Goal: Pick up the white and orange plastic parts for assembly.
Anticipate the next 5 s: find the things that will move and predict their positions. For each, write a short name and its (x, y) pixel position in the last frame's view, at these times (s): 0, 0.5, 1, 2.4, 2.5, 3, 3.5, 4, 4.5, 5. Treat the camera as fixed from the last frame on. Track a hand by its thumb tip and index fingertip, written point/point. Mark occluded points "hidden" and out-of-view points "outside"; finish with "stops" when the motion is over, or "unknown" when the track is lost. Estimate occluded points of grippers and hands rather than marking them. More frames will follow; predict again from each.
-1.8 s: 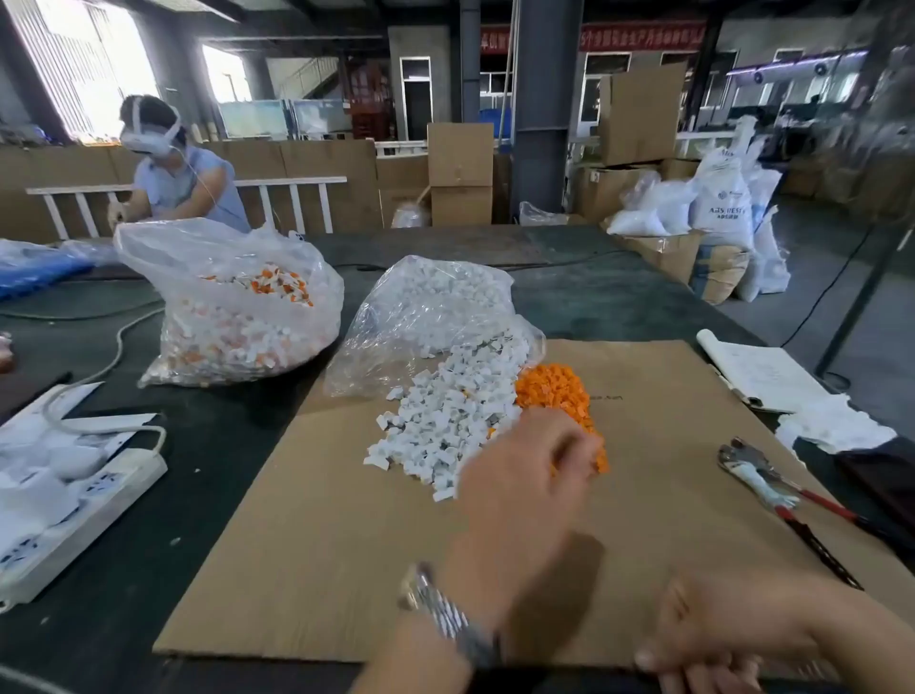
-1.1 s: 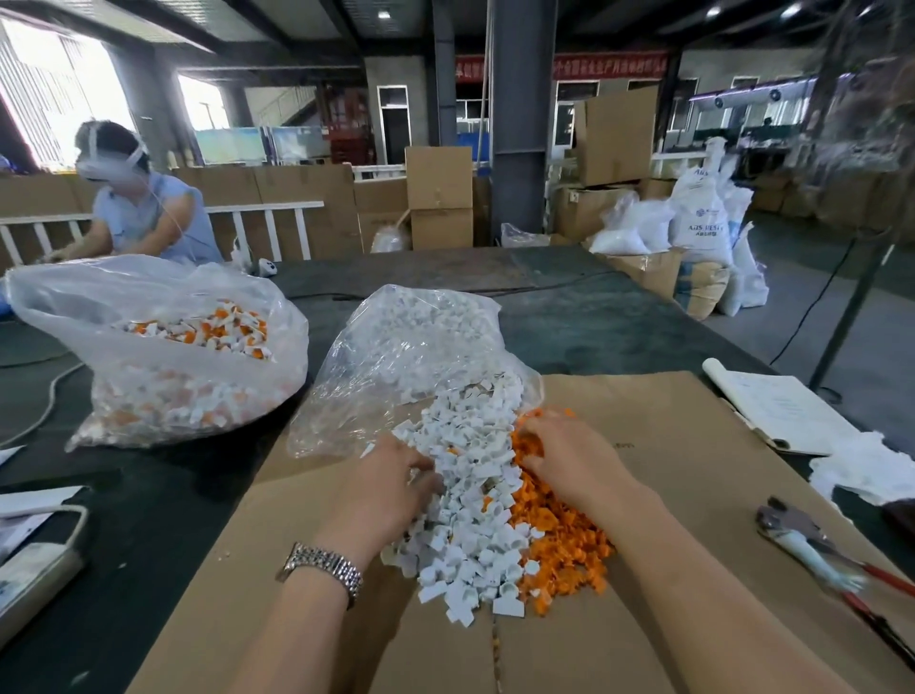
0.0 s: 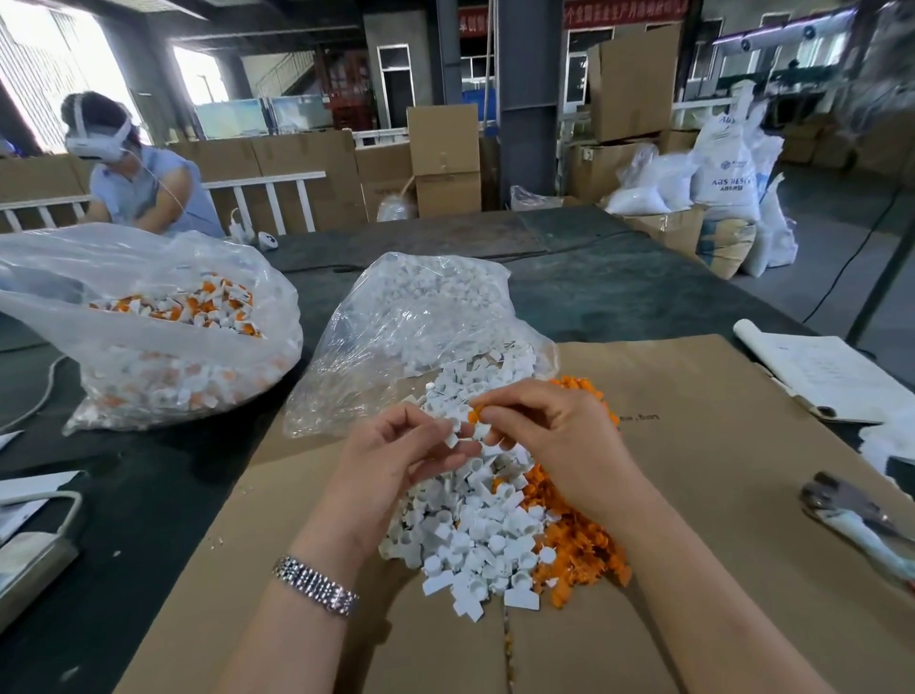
pliers with red and black handles: (869, 534) (869, 534) (869, 534) (619, 457) (616, 463) (634, 460) (634, 460) (634, 460) (634, 460) (623, 450)
small white plastic part: (453, 434) (478, 441) (484, 433) (463, 432) (459, 430) (463, 431) (459, 427) (462, 428) (457, 435) (440, 426)
small orange plastic part: (473, 415) (487, 438) (500, 430) (477, 428) (473, 425) (474, 429) (473, 424) (474, 428) (470, 440) (452, 427)
left hand: (452, 431)/(448, 438) (469, 452)/(462, 446) (481, 448)/(490, 423) (470, 434)/(478, 415) (468, 429)/(477, 412) (467, 432)/(472, 410) (463, 430)/(474, 406) (462, 431)/(466, 426) (470, 447)/(462, 437) (452, 434)/(442, 423)
right hand: (488, 414)/(475, 404) (480, 423)/(475, 422) (494, 423)/(489, 423) (586, 444)/(584, 410) (577, 443)/(583, 413) (474, 415)/(471, 415) (475, 433)/(467, 411) (478, 433)/(470, 408) (487, 431)/(488, 397) (611, 476)/(634, 474)

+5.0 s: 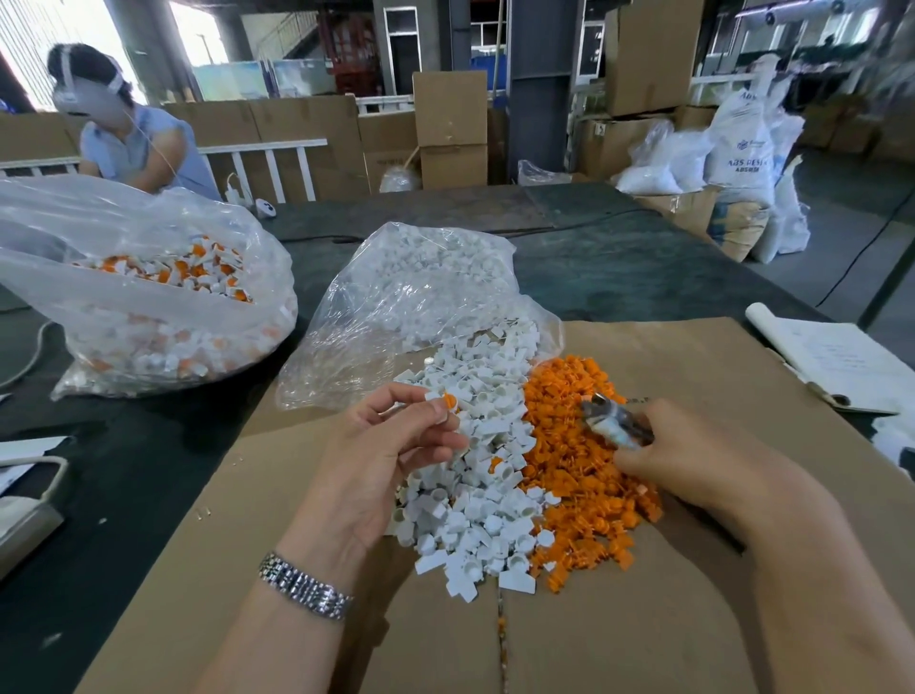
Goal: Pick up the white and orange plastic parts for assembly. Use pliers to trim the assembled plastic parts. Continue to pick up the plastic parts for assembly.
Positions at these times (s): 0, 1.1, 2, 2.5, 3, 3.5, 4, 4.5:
pliers with red and black handles: (629, 432) (486, 444) (549, 405) (577, 430) (564, 429) (649, 461) stops
small white plastic part: (436, 401) (444, 402) (429, 406) (211, 442) (130, 456) stops
small orange plastic part: (449, 401) (453, 402) (440, 402) (332, 420) (233, 436) (141, 451) stops
small white plastic part: hidden hidden hidden hidden hidden (415, 410) (478, 412) (472, 405)
small orange plastic part: hidden hidden hidden hidden hidden hidden (492, 407) (525, 375)
left hand: (449, 409)/(439, 398) (457, 403)/(445, 409) (423, 392)/(430, 399) (317, 421)/(328, 402) (353, 431)/(356, 429) (422, 410)/(416, 405) (465, 423)/(476, 407) (475, 432)/(481, 396)
right hand: (613, 459)/(637, 458) (472, 429)/(489, 464) (526, 395)/(542, 424) (547, 427)/(591, 414) (539, 425)/(547, 405) (524, 440)/(530, 433) (496, 407)/(498, 403) (528, 385)/(522, 373)

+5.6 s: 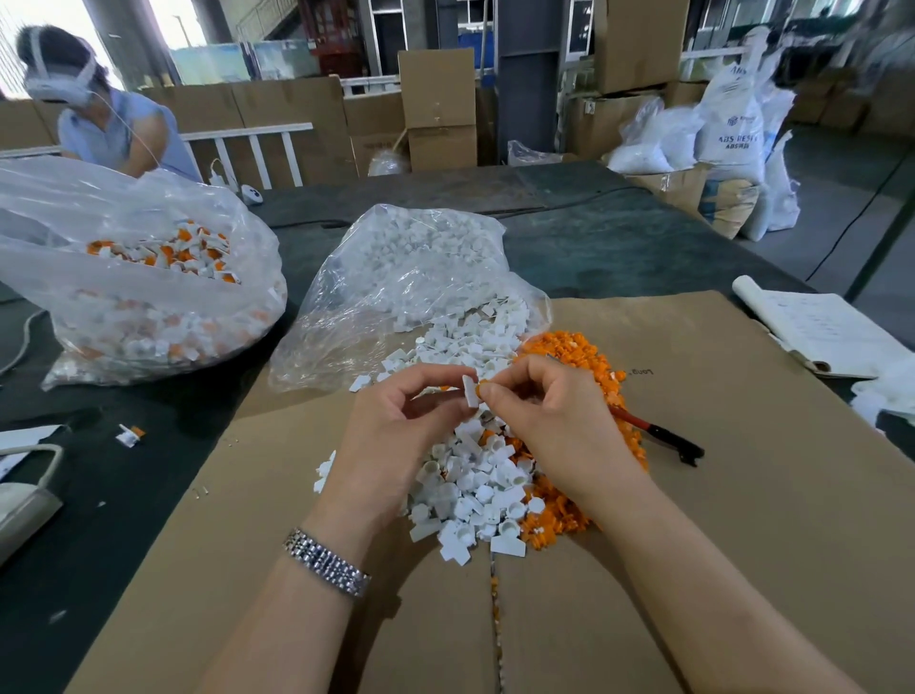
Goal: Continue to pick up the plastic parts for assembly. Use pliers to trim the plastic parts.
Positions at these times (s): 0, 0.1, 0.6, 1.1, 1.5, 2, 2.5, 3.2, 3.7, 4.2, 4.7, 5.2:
pliers with red and black handles: (620, 414) (620, 414) (620, 414) (620, 414) (620, 414) (620, 414) (589, 395) (510, 425) (502, 424) (571, 363) (569, 403) (657, 439)
small white plastic part: (470, 391) (465, 387) (467, 390) (467, 396) (463, 403) (463, 404) (444, 388) (438, 377) (437, 381) (308, 373) (124, 416) (96, 395)
small orange plastic part: (480, 386) (475, 385) (482, 388) (486, 396) (480, 406) (480, 405) (459, 392) (451, 377) (449, 381) (320, 375) (217, 388) (97, 402)
left hand: (476, 404)/(477, 376) (478, 400)/(470, 368) (468, 402)/(471, 375) (465, 400)/(466, 397) (464, 411)/(465, 406) (468, 414)/(463, 408) (453, 396)/(450, 388) (447, 380)/(438, 376) (445, 386)/(444, 383) (300, 363)/(309, 357) (353, 410)/(370, 391) (383, 381)/(386, 371)
right hand: (483, 382)/(488, 393) (476, 383)/(481, 385) (480, 393)/(475, 368) (474, 403)/(476, 381) (476, 408)/(470, 387) (502, 393)/(512, 359) (567, 414)/(594, 419) (476, 428)/(493, 474) (459, 421)/(504, 461) (537, 361)/(570, 403) (533, 401)/(581, 385) (521, 430)/(535, 418)

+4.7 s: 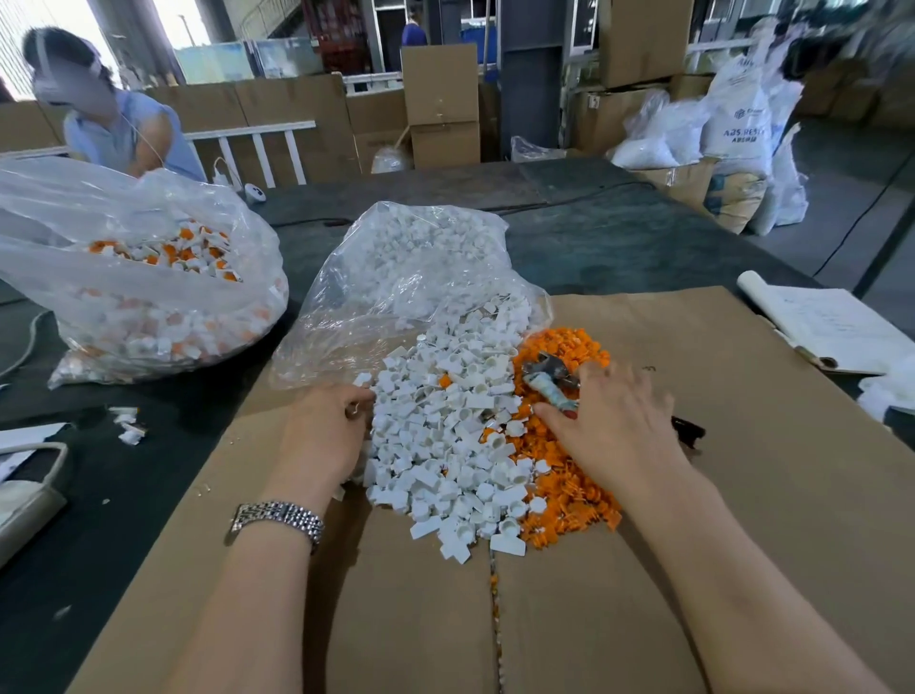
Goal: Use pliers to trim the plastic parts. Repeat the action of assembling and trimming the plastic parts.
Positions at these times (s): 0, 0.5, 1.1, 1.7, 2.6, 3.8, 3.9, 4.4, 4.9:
pliers with red and black handles: (569, 401) (657, 437) (657, 437) (657, 437) (657, 437) (581, 416) (585, 396) (527, 410) (510, 422)
small white plastic part: (124, 415) (94, 395) stops
small orange plastic part: (216, 386) (95, 402) stops
small white plastic part: hidden (394, 388) (470, 404) (471, 403) (465, 394) (456, 390) (455, 387) (436, 369) (431, 370)
small orange plastic part: hidden hidden (492, 379) (481, 398) (482, 392) (469, 385) (466, 382) (449, 367) (441, 369)
left hand: (354, 408)/(371, 389) (383, 379)/(386, 369) (458, 414)/(468, 392) (460, 395)/(479, 391) (456, 388)/(485, 389) (465, 388)/(461, 393) (464, 388)/(460, 392) (450, 371)/(443, 378) (440, 370)/(437, 379)
right hand: (534, 399)/(582, 382) (521, 428)/(536, 416) (488, 386)/(485, 374) (485, 395)/(479, 382) (473, 412)/(477, 362) (557, 429)/(603, 421) (560, 412)/(596, 414) (508, 430)/(500, 457) (487, 437)/(486, 461)

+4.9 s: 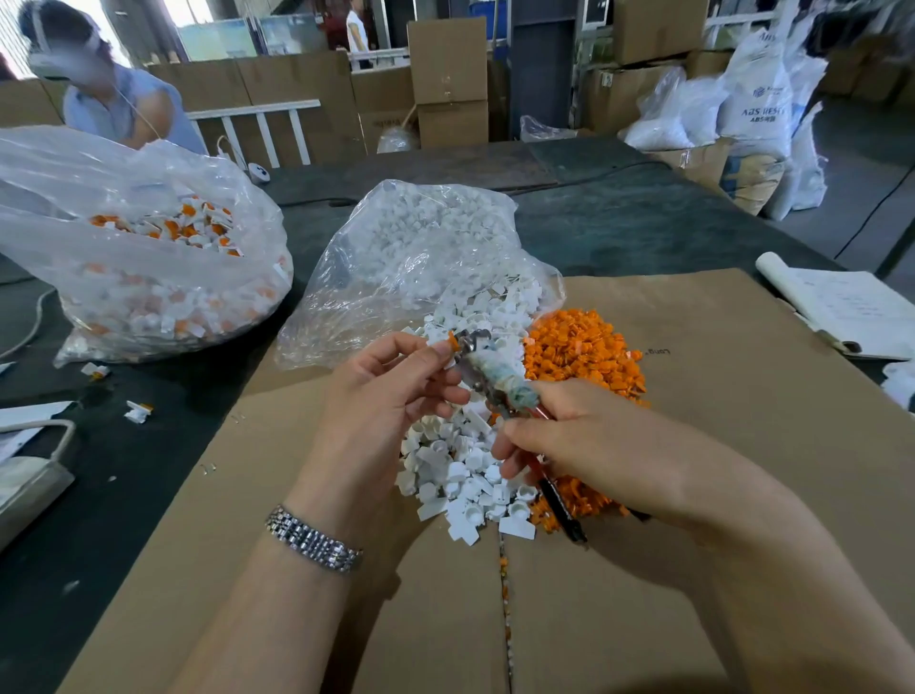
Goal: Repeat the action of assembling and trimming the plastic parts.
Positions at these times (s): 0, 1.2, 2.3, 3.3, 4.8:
pliers with red and black handles: (523, 401) (591, 355) (697, 430) stops
small white plastic part: (442, 345) (312, 355) (163, 410) stops
small orange plastic part: (453, 343) (321, 364) (163, 403) stops
small white plastic part: hidden hidden (440, 368) (473, 348) (456, 377)
small orange plastic part: hidden hidden hidden (483, 345) (468, 373)
left hand: (449, 349)/(446, 358) (320, 364)/(311, 351) (436, 371)/(439, 350) (469, 364)/(480, 344) (465, 380)/(460, 376)
right hand: (498, 418)/(496, 443) (552, 352)/(586, 363) (537, 402)/(545, 400) (479, 340)/(482, 342) (471, 384)/(474, 356)

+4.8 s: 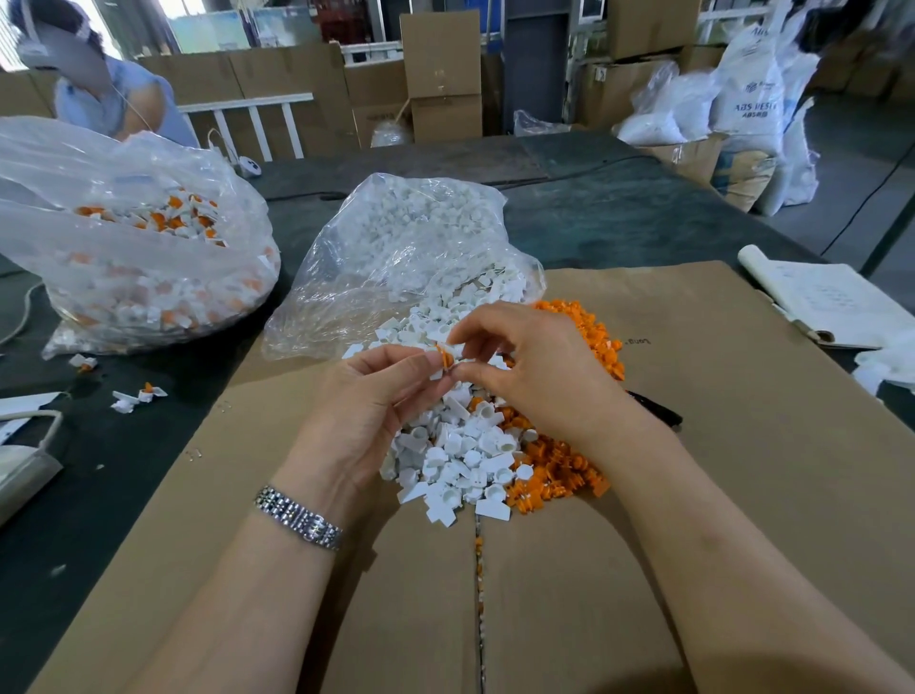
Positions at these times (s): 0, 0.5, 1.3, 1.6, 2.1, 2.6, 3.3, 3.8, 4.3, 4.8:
pliers with red and black handles: (643, 405) (550, 362) (467, 381) (467, 376) (469, 377) (466, 380) (535, 359) stops
small white plastic part: (435, 363) (415, 347) (414, 341) (408, 336) (408, 335) (402, 337) (392, 335) (242, 396) (136, 413) (136, 413)
small orange plastic part: (446, 359) (429, 345) (424, 339) (420, 335) (420, 334) (413, 335) (407, 338) (229, 403) hidden hidden
left hand: (443, 366)/(439, 363) (423, 347)/(420, 345) (419, 345)/(416, 347) (412, 338)/(411, 347) (410, 336)/(410, 340) (406, 339)/(404, 345) (390, 335)/(392, 342) (351, 353)/(360, 335) (423, 399)/(426, 382) (425, 405)/(435, 392)
right hand: (449, 370)/(452, 343) (537, 377)/(576, 383) (439, 378)/(465, 420) (436, 376)/(467, 410) (441, 382)/(456, 412) (430, 379)/(475, 415) (508, 365)/(557, 354) (506, 398)/(500, 383) (516, 399)/(500, 387) (527, 405)/(496, 400)

